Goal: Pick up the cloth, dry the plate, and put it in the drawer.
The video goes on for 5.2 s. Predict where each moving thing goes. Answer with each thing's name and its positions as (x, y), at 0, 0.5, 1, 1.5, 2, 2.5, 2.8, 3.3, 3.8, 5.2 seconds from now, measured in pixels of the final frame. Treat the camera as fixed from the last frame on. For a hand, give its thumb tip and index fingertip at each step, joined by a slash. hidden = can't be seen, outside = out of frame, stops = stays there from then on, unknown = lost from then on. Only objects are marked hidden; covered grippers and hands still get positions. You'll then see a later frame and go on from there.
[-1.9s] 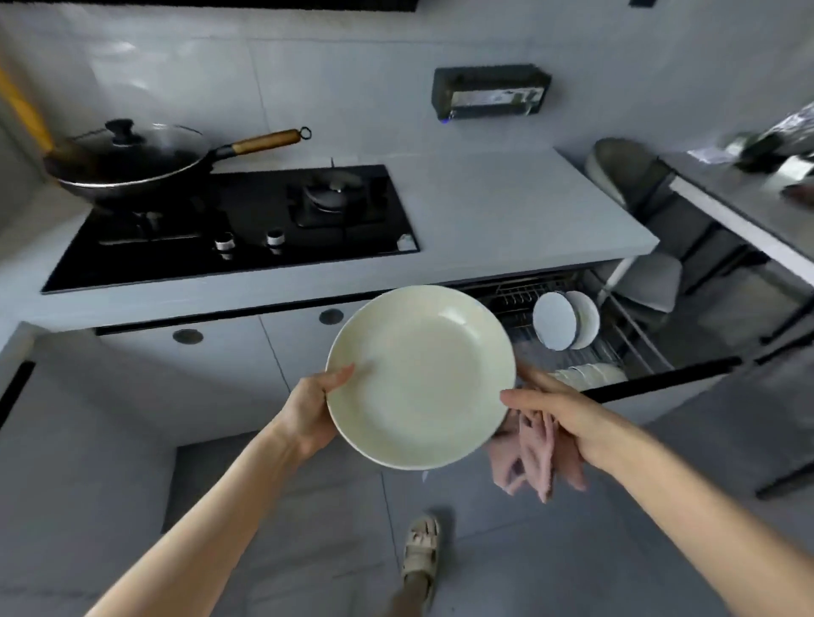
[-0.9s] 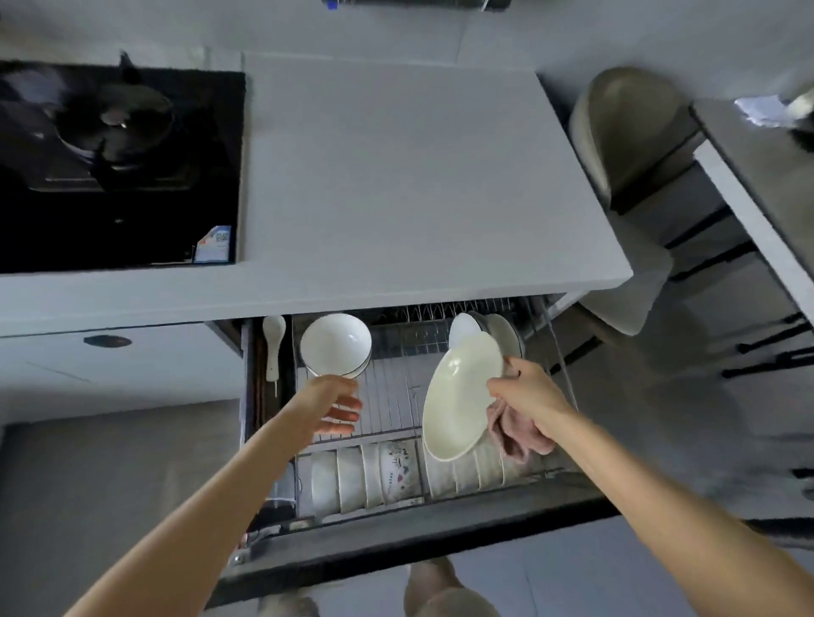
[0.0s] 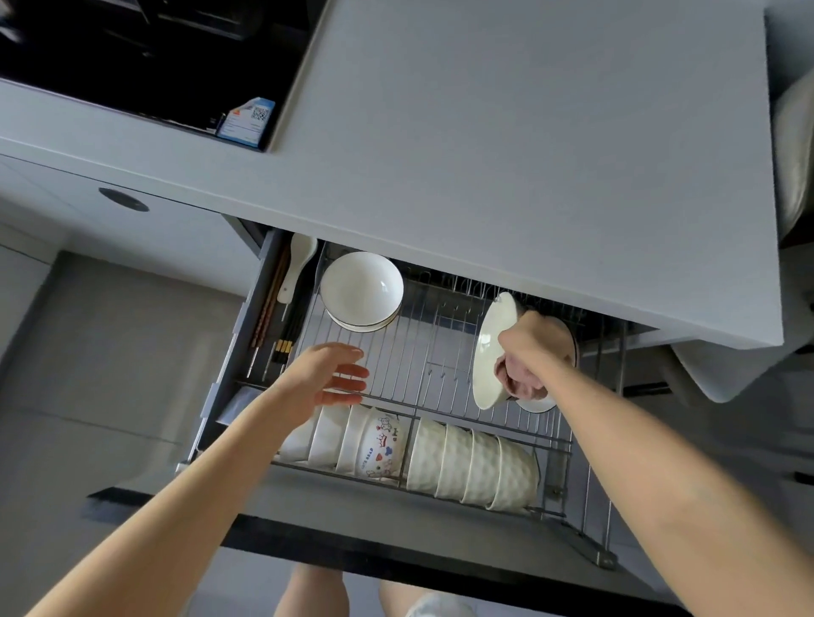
pink dish cloth: (519, 377) (515, 380) (474, 385) (467, 371) (461, 370) (214, 334) outside hidden hidden hidden
left hand: (358, 354)/(365, 357) (397, 364)/(400, 367) (481, 371)/(478, 361) (478, 354)/(469, 342) (469, 353)/(461, 338) (239, 353)/(216, 307) outside unknown
right hand: (516, 337)/(523, 341) (512, 342)/(533, 326) (561, 381)/(569, 354) (536, 371)/(552, 354) (554, 354)/(578, 339) (179, 394)/(208, 247) outside unknown

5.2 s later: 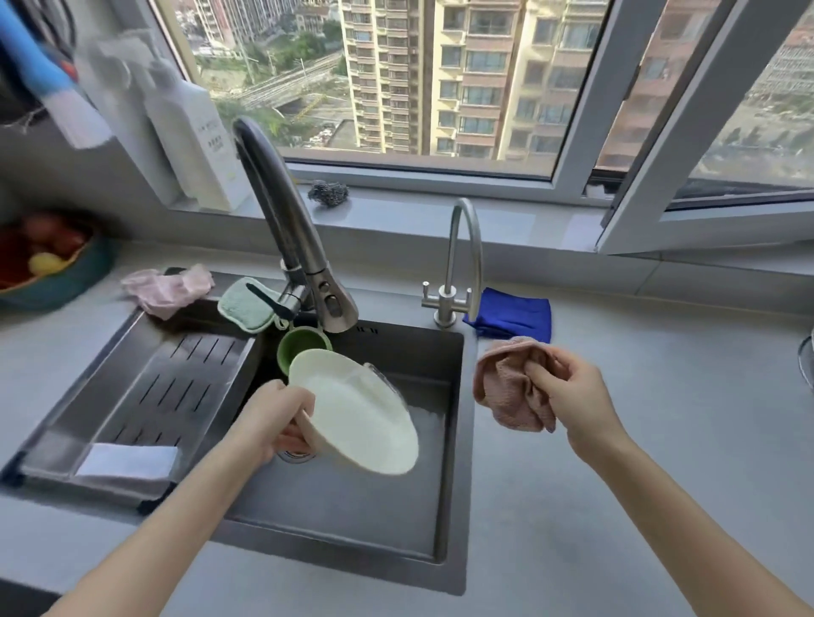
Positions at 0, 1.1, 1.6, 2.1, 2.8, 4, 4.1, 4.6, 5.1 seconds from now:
cream dimpled plate: (355, 412) (330, 404) (351, 467) (374, 401) (429, 437) (503, 453) (512, 446) (561, 451) (548, 431)
pink dish cloth: (514, 384) (331, 429) (411, 435) (430, 459) (501, 397) (485, 500) (505, 484) (659, 392) (609, 354)
left hand: (309, 408)/(308, 402) (280, 379)/(282, 399) (327, 391)/(330, 404) (327, 392)/(326, 389) (394, 340)/(405, 371) (433, 387)/(455, 416) (441, 393)/(467, 423) (533, 452)/(531, 434) (576, 430)/(577, 411)
right hand: (524, 362)/(515, 344) (322, 429)/(307, 448) (395, 429)/(380, 355) (424, 447)/(437, 438) (481, 389)/(489, 372) (485, 561)/(480, 504) (507, 526)/(506, 491) (634, 469)/(613, 409) (564, 396)/(571, 342)

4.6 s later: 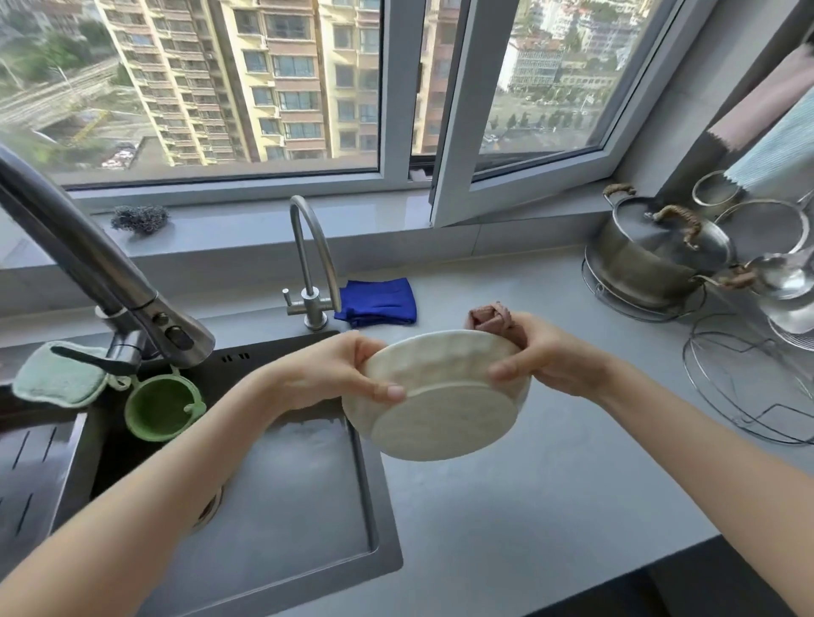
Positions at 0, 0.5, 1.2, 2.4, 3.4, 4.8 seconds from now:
cream dimpled plate: (436, 394) (420, 382) (526, 333) (717, 435) hidden hidden
pink dish cloth: (492, 321) (451, 302) (582, 297) (811, 393) hidden hidden
left hand: (413, 404)/(411, 392) (443, 373)/(440, 357) (490, 337)/(484, 307) (661, 338)/(682, 372) unknown
right hand: (491, 387)/(467, 346) (424, 347)/(423, 303) (563, 258)/(547, 250) (806, 314)/(756, 311) unknown

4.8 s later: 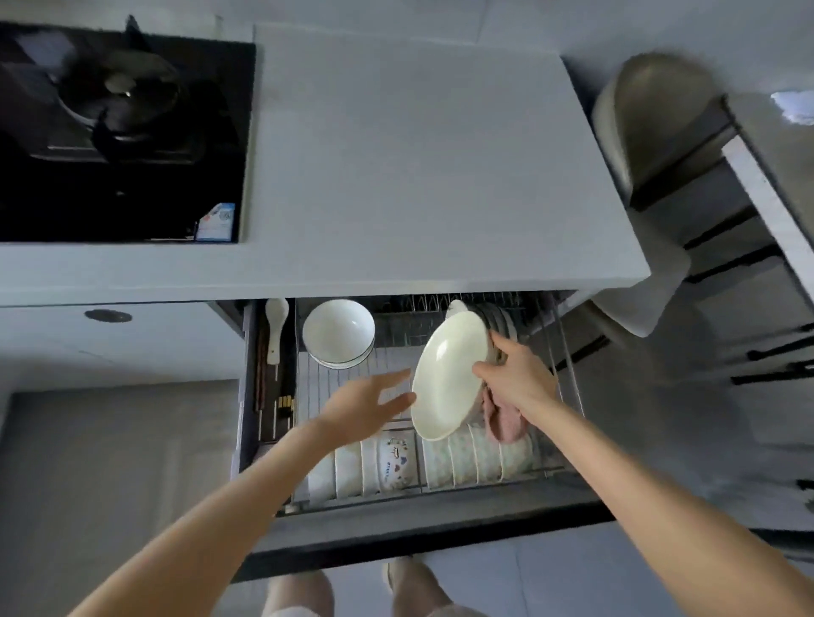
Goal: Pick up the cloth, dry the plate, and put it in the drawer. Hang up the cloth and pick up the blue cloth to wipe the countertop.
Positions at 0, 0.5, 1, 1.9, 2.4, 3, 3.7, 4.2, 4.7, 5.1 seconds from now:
cream dimpled plate: (449, 375) (445, 361) (432, 349) (430, 343) (436, 346) (432, 337) (439, 339) (437, 331) (362, 339) (362, 339)
pink dish cloth: (504, 416) (507, 375) (508, 354) (486, 402) (482, 387) (493, 392) (496, 395) (479, 376) (343, 312) (133, 272)
left hand: (416, 395)/(412, 365) (375, 355)/(380, 346) (370, 348)/(376, 343) (473, 400)/(475, 371) (466, 405)/(477, 370) (458, 377)/(467, 341) (471, 375)/(468, 343) (462, 385)/(459, 338) (288, 327)/(287, 316) outside
right hand: (475, 363)/(487, 325) (473, 340)/(467, 327) (454, 323)/(452, 314) (468, 348)/(476, 314) (454, 345)/(464, 317) (477, 340)/(483, 328) (482, 348)/(485, 340) (449, 357)/(455, 307) (339, 326)/(314, 260) (164, 223)/(173, 239)

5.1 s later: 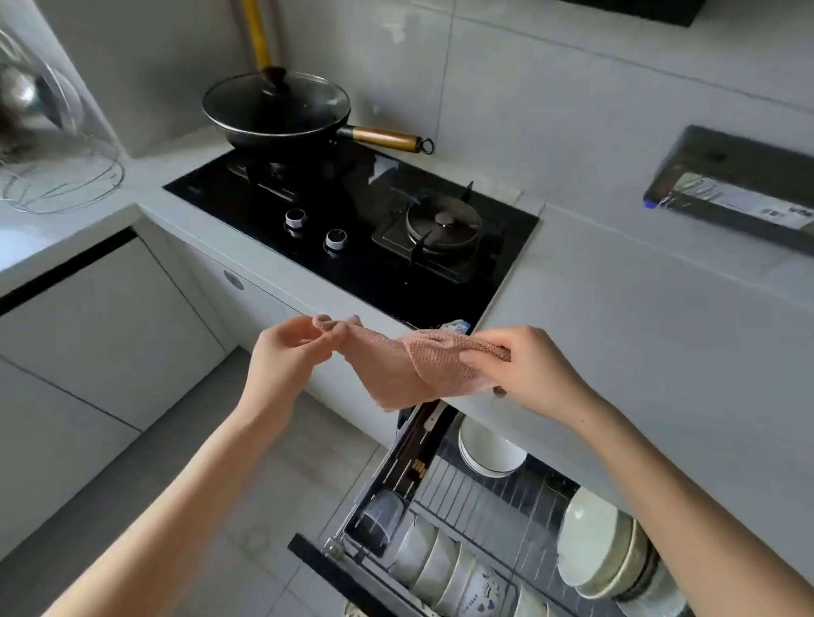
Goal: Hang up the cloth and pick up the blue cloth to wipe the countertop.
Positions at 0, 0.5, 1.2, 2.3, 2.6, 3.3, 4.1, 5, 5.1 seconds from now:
pink dish cloth: (413, 363) (362, 344) outside outside outside outside stops
left hand: (351, 327)/(346, 335) (320, 365)/(281, 385) outside outside outside unknown
right hand: (460, 352)/(459, 365) (365, 283)/(388, 291) outside unknown

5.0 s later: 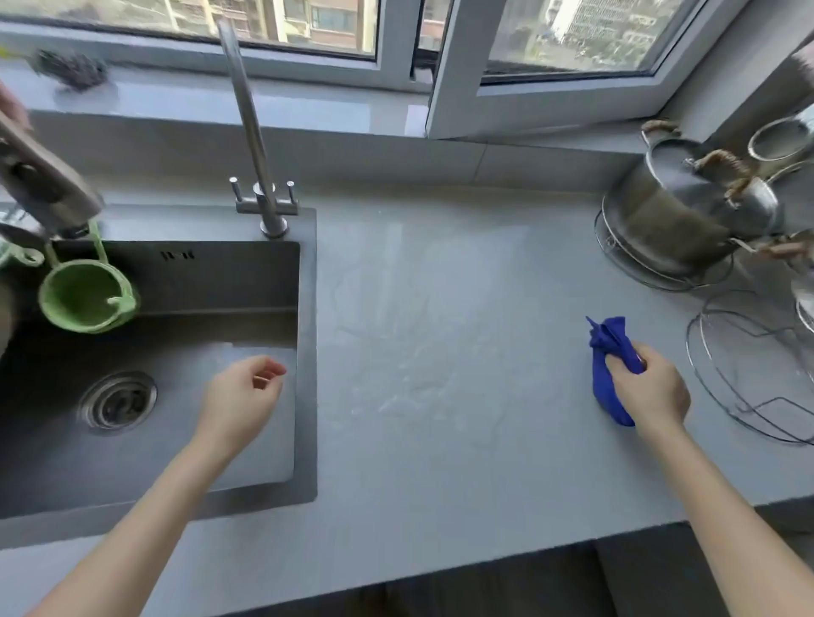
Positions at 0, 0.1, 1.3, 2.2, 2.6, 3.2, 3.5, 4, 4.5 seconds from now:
blue cloth: (613, 366) (640, 410) (555, 381) (327, 323) (445, 267) (458, 241) (306, 229) (307, 359) (349, 377)
left hand: (275, 376)/(283, 373) (274, 394)/(281, 388) (218, 404)/(232, 397) (159, 435)/(168, 420) (170, 429)/(169, 417) (174, 443)/(171, 427) (176, 439)/(168, 419) (151, 435)/(154, 424) (135, 441)/(143, 432)
right hand: (611, 352)/(611, 362) (634, 396)/(639, 392) (563, 366)/(564, 368) (343, 351)/(329, 310) (444, 291)/(446, 268) (455, 257)/(457, 243) (323, 251)/(309, 229) (342, 374)/(310, 359) (353, 411)/(344, 377)

